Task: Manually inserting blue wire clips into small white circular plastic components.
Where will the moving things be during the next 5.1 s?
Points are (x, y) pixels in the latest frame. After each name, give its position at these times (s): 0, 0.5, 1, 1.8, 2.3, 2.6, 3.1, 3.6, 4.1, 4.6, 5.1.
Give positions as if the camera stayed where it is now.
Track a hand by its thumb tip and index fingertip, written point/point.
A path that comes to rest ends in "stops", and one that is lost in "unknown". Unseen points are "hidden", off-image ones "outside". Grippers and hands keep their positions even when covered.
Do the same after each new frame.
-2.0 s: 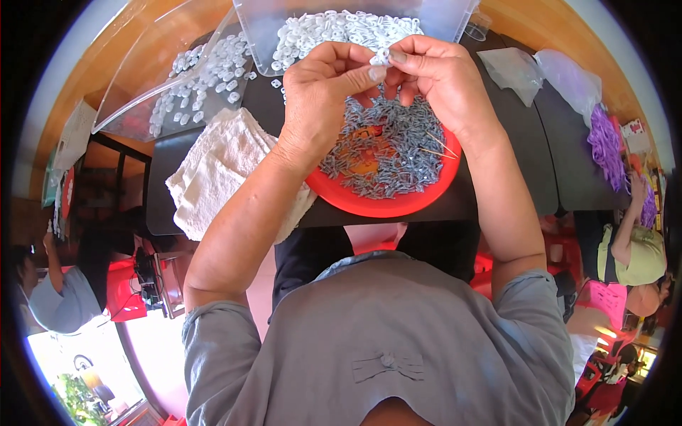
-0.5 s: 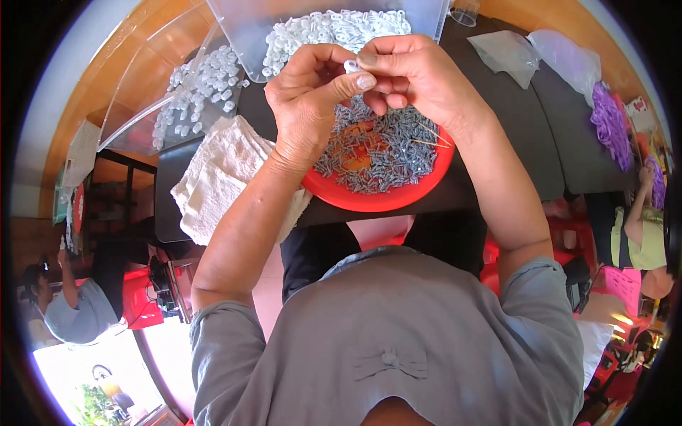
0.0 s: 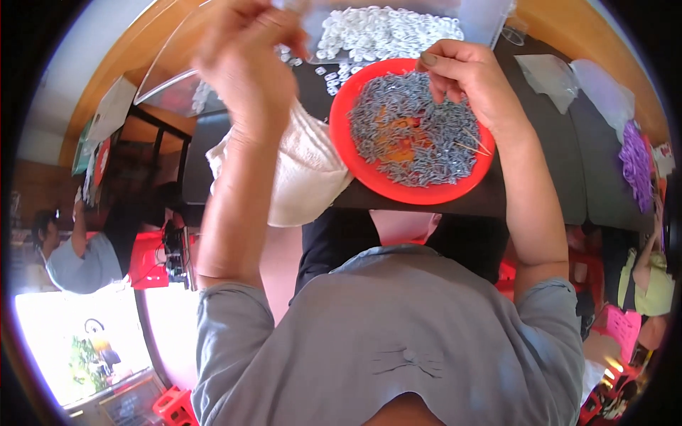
small white plastic component: hidden hidden hidden (389, 98) (386, 101) (384, 100) (385, 98) (384, 95) (390, 100) (395, 89) (405, 79)
left hand: (293, 14)/(288, 8) (329, 68)/(327, 57) (330, 83)/(329, 79) (408, 79)/(410, 89) (408, 83)/(407, 93) (402, 80)/(403, 91) (405, 82)/(403, 89) (401, 75)/(397, 85) (403, 80)/(406, 90) (370, 34)/(402, 56) (369, 34)/(410, 50)
right hand: (425, 58)/(422, 72) (423, 101)/(424, 86) (421, 94)/(425, 90) (429, 80)/(412, 67) (423, 88)/(406, 70) (430, 80)/(415, 64) (419, 82)/(417, 82) (424, 81)/(419, 75) (420, 81)/(414, 76) (412, 76)/(409, 71) (413, 73)/(411, 69)

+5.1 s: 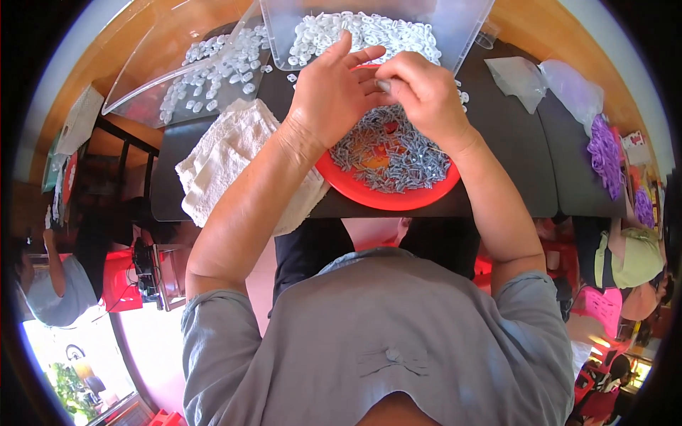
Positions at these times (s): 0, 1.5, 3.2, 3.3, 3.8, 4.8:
small white plastic component: (382, 84) (378, 71) (376, 71) (377, 72) (377, 75) hidden
left hand: (348, 38)/(387, 55) (371, 67)/(376, 70) (371, 67)/(369, 68) (373, 67)/(371, 69) (377, 74)/(376, 79) (413, 117)/(415, 117)
right hand: (389, 78)/(388, 75) (396, 66)/(396, 63) (398, 66)/(391, 58) (398, 69)/(391, 60) (397, 75)/(390, 68) (353, 52)/(344, 47)

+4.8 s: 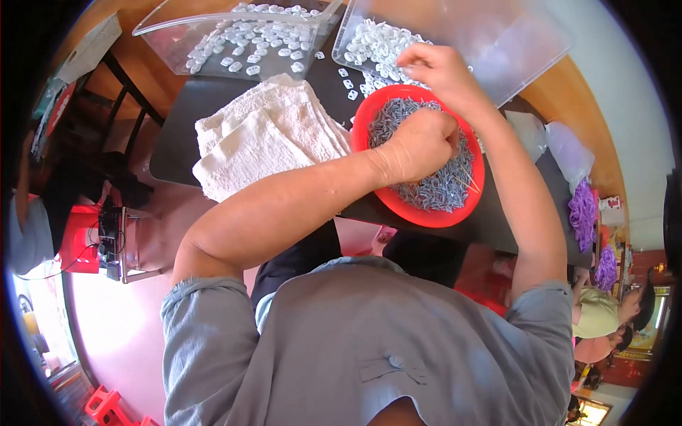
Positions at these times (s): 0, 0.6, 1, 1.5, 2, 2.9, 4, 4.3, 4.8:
small white plastic component: hidden hidden hidden hidden hidden (461, 99) (469, 98) (475, 116) (474, 108)
white plastic cap with holes: hidden hidden hidden hidden (457, 103) (469, 97) (473, 97) (478, 113) (476, 106)
left hand: (450, 147)/(450, 147) (453, 150)/(449, 147) (449, 147)/(445, 142) (443, 128)/(440, 127) (437, 95)/(431, 101) (457, 97)/(454, 102) (468, 100)/(461, 97) (476, 125)/(479, 105) (475, 113)/(473, 102)
right hand: (410, 72)/(402, 63) (372, 61)/(369, 52) (375, 58)/(376, 52) (427, 56)/(426, 48) (465, 106)/(457, 101) (478, 101)/(472, 92) (483, 101)/(470, 101) (488, 111)/(476, 119) (486, 111)/(472, 117)

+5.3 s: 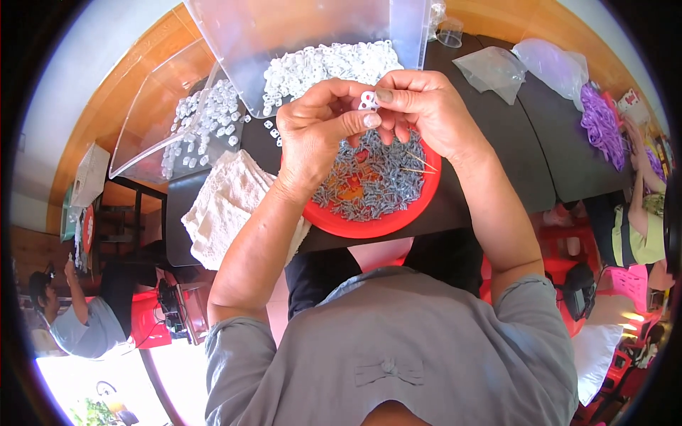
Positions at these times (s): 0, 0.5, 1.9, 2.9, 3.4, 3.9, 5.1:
left hand: (374, 113)/(370, 93) (377, 119)/(371, 98) (265, 110)/(263, 107) (284, 139)/(278, 129) (283, 136)/(278, 129) (285, 137)/(282, 130) (330, 103)/(331, 99)
right hand: (380, 91)/(378, 109) (377, 93)/(375, 113) (364, 110)/(369, 110) (364, 135)/(361, 129) (362, 153)/(359, 150) (359, 151)/(354, 147) (354, 147)/(348, 145)

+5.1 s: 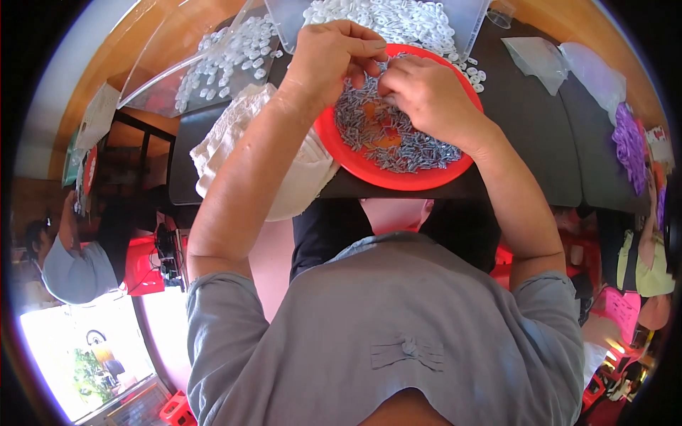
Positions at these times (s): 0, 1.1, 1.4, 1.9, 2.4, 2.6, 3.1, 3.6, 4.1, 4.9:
left hand: (378, 46)/(379, 43) (392, 59)/(397, 62) (387, 49)/(398, 48) (403, 63)/(402, 65) (402, 60)/(400, 64) (399, 57)/(397, 62) (396, 53)/(397, 60) (391, 49)/(391, 56) (395, 54)/(395, 59) (395, 54)/(393, 59)
right hand: (395, 96)/(390, 92) (421, 59)/(417, 52) (416, 57)/(413, 51) (413, 53)/(410, 47) (412, 55)/(408, 50) (415, 52)/(409, 46) (413, 51)/(414, 48) (410, 48)/(406, 42) (420, 54)/(411, 46) (412, 57)/(405, 50)

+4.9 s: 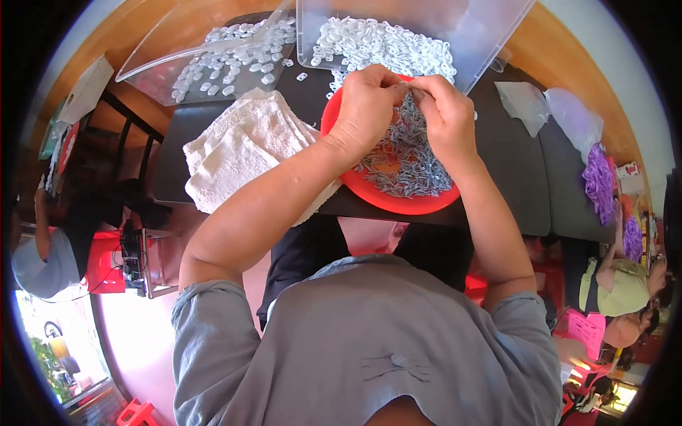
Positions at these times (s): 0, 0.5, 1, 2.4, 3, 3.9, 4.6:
small white plastic component: hidden hidden hidden hidden hidden (417, 67) (436, 81)
white plastic cap with holes: hidden hidden hidden (406, 79) (389, 88) (433, 62) (438, 76)
left hand: (406, 85)/(402, 90) (409, 85)/(407, 92) (404, 94)/(402, 99) (378, 52)/(386, 56) (383, 48)/(394, 54) (417, 69)/(415, 72) (440, 89)/(439, 70)
right hand: (421, 92)/(416, 84) (419, 86)/(419, 87) (417, 88)/(416, 88) (413, 88)/(405, 72) (391, 92)/(387, 89) (441, 64)/(431, 65) (447, 73)/(439, 83)

